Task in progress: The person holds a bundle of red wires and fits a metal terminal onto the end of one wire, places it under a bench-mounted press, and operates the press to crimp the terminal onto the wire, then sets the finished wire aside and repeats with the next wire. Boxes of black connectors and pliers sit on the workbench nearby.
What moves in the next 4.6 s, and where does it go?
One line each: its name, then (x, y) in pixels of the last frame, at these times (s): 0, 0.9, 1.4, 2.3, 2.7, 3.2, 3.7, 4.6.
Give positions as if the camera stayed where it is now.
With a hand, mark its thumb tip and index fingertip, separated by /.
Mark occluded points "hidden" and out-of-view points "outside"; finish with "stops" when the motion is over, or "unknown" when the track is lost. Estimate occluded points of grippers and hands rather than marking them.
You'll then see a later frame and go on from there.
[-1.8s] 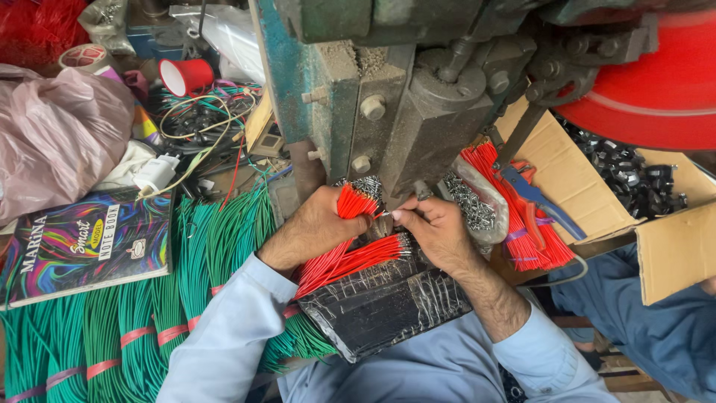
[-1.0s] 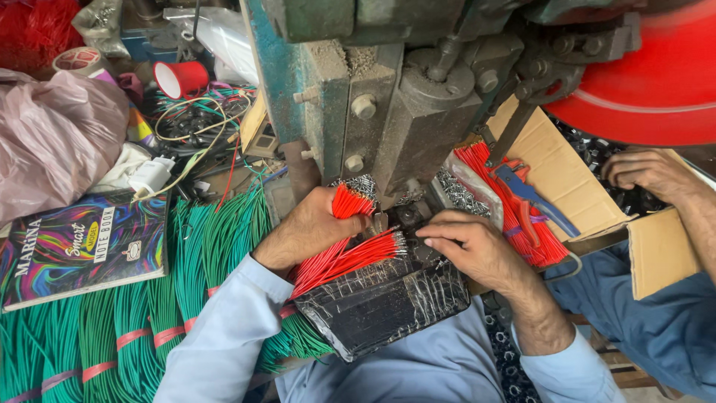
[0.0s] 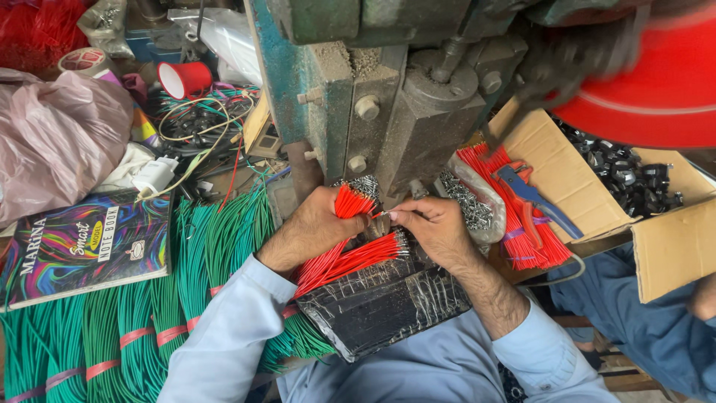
right hand: (396, 216)/(393, 212) (453, 253)/(445, 237) (431, 248)/(425, 239) (405, 214)/(402, 205) (397, 216)/(394, 213) (410, 230)/(402, 221) (432, 256)/(434, 250) (396, 215)/(392, 211)

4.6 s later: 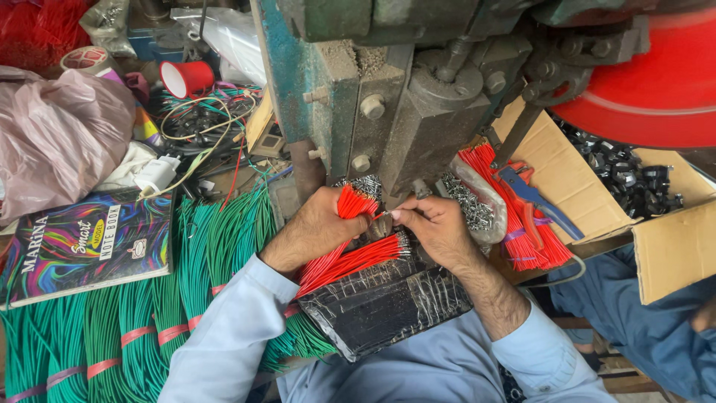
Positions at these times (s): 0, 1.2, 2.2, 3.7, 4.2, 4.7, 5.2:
bundle of red wires: (355, 204) (353, 206) (352, 204) (343, 206) (342, 208) (340, 209) (349, 207)
right hand: (397, 215)/(393, 211) (446, 238)/(436, 234) (395, 215)/(392, 212) unknown

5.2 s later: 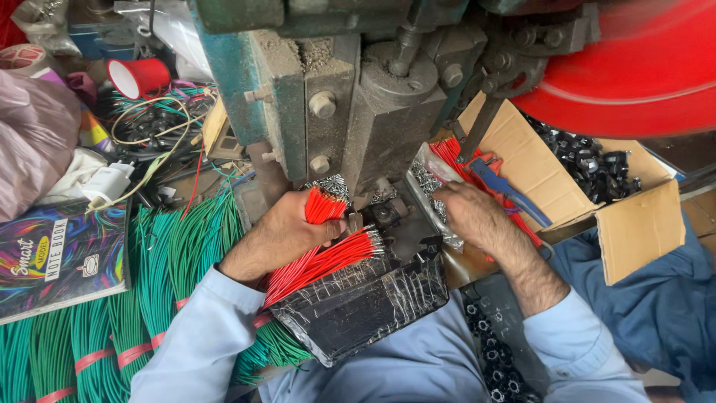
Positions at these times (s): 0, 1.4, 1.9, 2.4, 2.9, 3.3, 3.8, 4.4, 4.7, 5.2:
right hand: (450, 207)/(438, 196) (421, 256)/(415, 245) (381, 217)/(378, 210) (371, 212)/(369, 210) (366, 216)/(363, 212) (372, 266)/(374, 259) outside outside (377, 392)/(347, 363) (416, 248)/(411, 240)

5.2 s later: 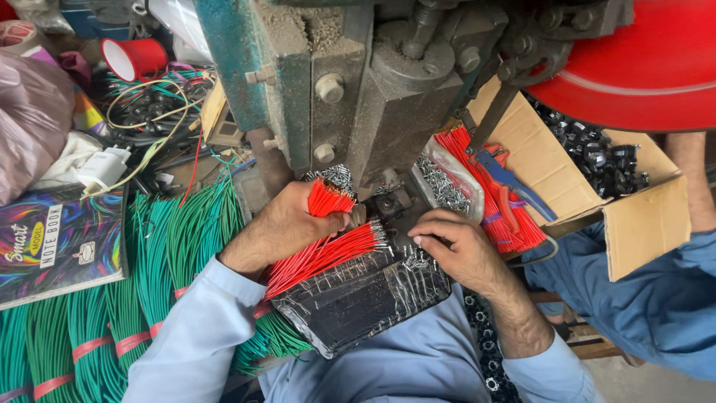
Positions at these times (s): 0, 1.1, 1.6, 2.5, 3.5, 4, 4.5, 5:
right hand: (418, 239)/(413, 231) (374, 204)/(371, 201) (371, 206)/(371, 205) (401, 216)/(397, 211) (393, 229)/(386, 223) (405, 227)/(401, 220) (372, 205)/(371, 203) (371, 212)/(367, 205)

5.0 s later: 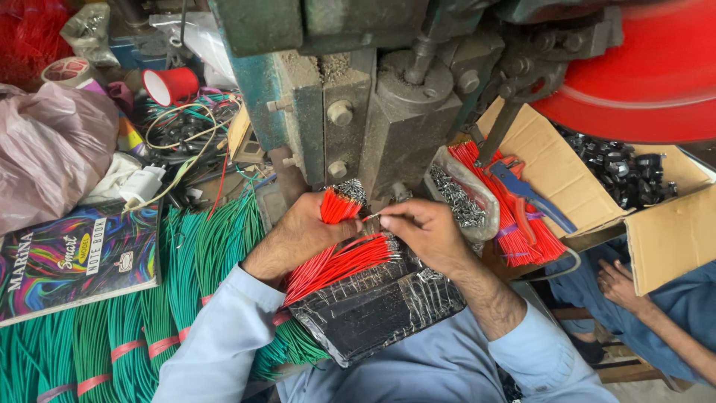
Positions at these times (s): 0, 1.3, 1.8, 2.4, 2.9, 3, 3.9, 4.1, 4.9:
right hand: (387, 224)/(383, 218) (429, 255)/(424, 244) (405, 218)/(398, 211) (387, 217)/(384, 215) (427, 255)/(425, 244) (430, 258)/(428, 248) (388, 218)/(385, 215) (387, 222)/(383, 217) (438, 243)/(432, 236)

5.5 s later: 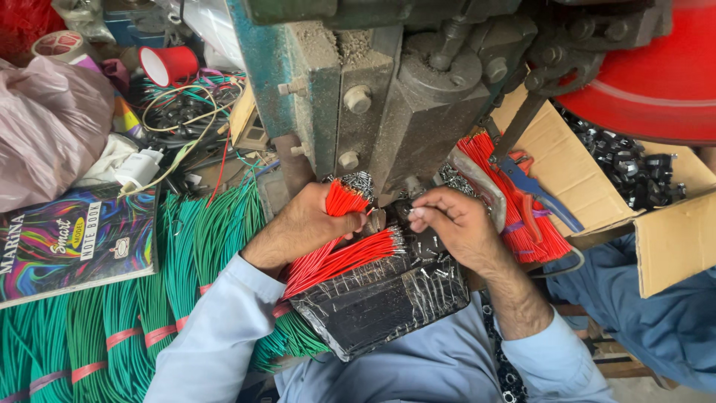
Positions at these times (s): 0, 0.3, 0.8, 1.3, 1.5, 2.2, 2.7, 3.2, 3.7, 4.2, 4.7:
right hand: (421, 211)/(412, 205) (395, 208)/(390, 204) (390, 211)/(390, 210) (414, 227)/(407, 220) (438, 240)/(433, 229) (393, 212)/(388, 207) (387, 213)/(385, 208) (421, 248)/(420, 238) (403, 211)/(395, 204) (389, 212)/(386, 209) (425, 243)/(420, 236)

